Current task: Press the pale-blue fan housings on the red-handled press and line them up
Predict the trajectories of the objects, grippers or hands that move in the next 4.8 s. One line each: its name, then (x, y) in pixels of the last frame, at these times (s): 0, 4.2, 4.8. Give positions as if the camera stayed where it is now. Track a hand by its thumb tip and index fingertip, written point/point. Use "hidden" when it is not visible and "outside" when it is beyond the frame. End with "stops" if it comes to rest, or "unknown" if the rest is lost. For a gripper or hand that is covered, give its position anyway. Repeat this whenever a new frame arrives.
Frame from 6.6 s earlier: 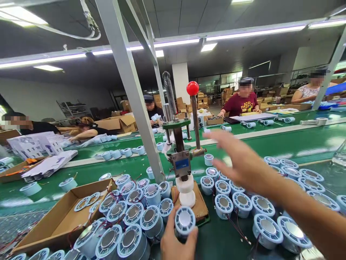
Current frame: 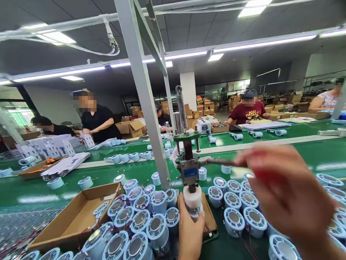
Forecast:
press lever with red ball knob: (238, 164) (206, 121) (216, 128)
pale-blue fan housing: hidden (194, 224) (194, 205)
left hand: (202, 211)/(184, 193) (201, 229)/(190, 211) (205, 206)/(192, 188)
right hand: (240, 175)/(232, 165) (211, 124)/(208, 104) (221, 99)/(205, 100)

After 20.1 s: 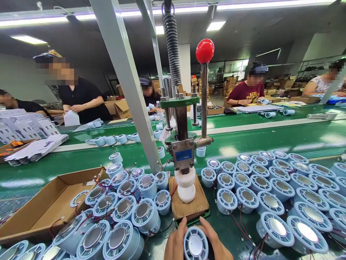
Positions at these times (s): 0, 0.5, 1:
press lever with red ball knob: (204, 90) (204, 90) (196, 100)

